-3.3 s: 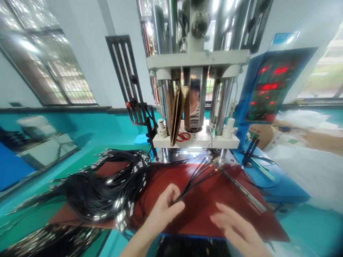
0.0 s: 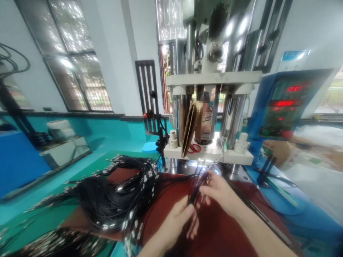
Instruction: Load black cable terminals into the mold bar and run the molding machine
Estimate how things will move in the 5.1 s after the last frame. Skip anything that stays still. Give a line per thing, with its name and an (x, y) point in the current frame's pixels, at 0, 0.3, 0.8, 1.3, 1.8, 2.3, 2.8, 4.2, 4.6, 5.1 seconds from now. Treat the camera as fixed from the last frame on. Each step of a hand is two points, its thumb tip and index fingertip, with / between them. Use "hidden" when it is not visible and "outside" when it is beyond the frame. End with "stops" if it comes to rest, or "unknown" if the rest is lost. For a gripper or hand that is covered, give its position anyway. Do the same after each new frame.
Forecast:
bunch of black cables with metal terminals: (195, 191) (204, 207) (215, 219) (215, 219) (215, 220) (220, 224) (222, 225) (214, 214) (214, 214) (211, 211)
long metal mold bar: (264, 217) (264, 217) (264, 217) (264, 217) (249, 206) (225, 206) (222, 203) (225, 208) (219, 208) (223, 209)
left hand: (195, 205)/(199, 206) (200, 220)/(199, 230) (221, 231)/(218, 240) (226, 229)/(225, 252) (224, 225)/(220, 226) (234, 232)/(228, 235) (232, 231)/(230, 237) (221, 214)/(216, 217) (225, 220)/(218, 222) (218, 208)/(216, 216)
right hand: (199, 187)/(200, 183) (216, 194)/(215, 189) (212, 214)/(207, 202) (211, 216)/(202, 209) (274, 236)/(268, 231) (233, 215)/(225, 220) (230, 218)/(222, 216) (232, 217)/(226, 210) (227, 220)/(221, 210) (231, 218)/(225, 211)

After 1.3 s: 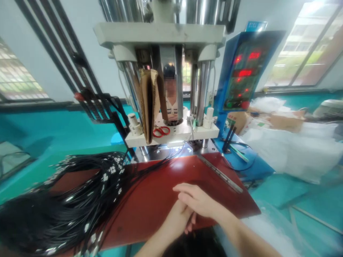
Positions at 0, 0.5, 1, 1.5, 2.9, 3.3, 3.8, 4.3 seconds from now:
bunch of black cables with metal terminals: (184, 196) (185, 196) (190, 197) (191, 198) (184, 191) (184, 191) (182, 188) (180, 187)
long metal mold bar: (220, 174) (215, 172) (193, 182) (190, 180) (193, 183) (188, 184) (192, 184) (188, 186)
left hand: (195, 200)/(195, 217) (193, 198)/(190, 199) (201, 201)/(197, 203) (200, 200)/(199, 205) (190, 189)/(187, 192) (194, 192)/(188, 197) (188, 184)/(186, 191) (185, 182)/(185, 189)
right hand: (180, 195)/(171, 190) (232, 189)/(229, 187) (201, 186)/(194, 192) (198, 190)/(193, 189) (200, 188)/(196, 182) (196, 192)/(192, 184) (199, 189)/(195, 183) (196, 191)/(191, 185)

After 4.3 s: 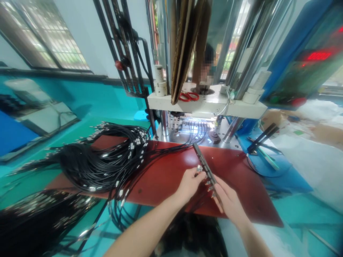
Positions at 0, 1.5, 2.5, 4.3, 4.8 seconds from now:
bunch of black cables with metal terminals: (199, 174) (187, 190) (181, 188) hidden hidden
long metal mold bar: (208, 176) (208, 177) (205, 177) (200, 160) (200, 160)
left hand: (205, 171)/(203, 178) (190, 160)/(188, 166) (182, 155)/(184, 163) (191, 151)/(189, 145) (191, 152)/(189, 144)

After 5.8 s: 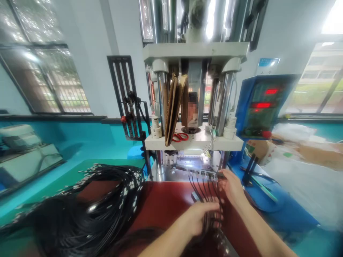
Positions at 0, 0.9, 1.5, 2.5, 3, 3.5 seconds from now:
bunch of black cables with metal terminals: hidden outside outside (200, 244) (209, 233) hidden
long metal mold bar: (221, 237) (221, 237) (221, 237) (219, 228) (222, 216) hidden
long metal mold bar: (199, 172) (225, 199) (222, 203) (229, 205) stops
bunch of black cables with metal terminals: (208, 198) (218, 244) (199, 179) (114, 152) (73, 205) (48, 237)
left hand: (218, 204)/(221, 204) outside (205, 185)/(206, 192) (145, 146)/(147, 161) unknown
right hand: (222, 171)/(220, 171) (247, 199)/(245, 198) (226, 203)/(224, 204) outside/(231, 242) unknown

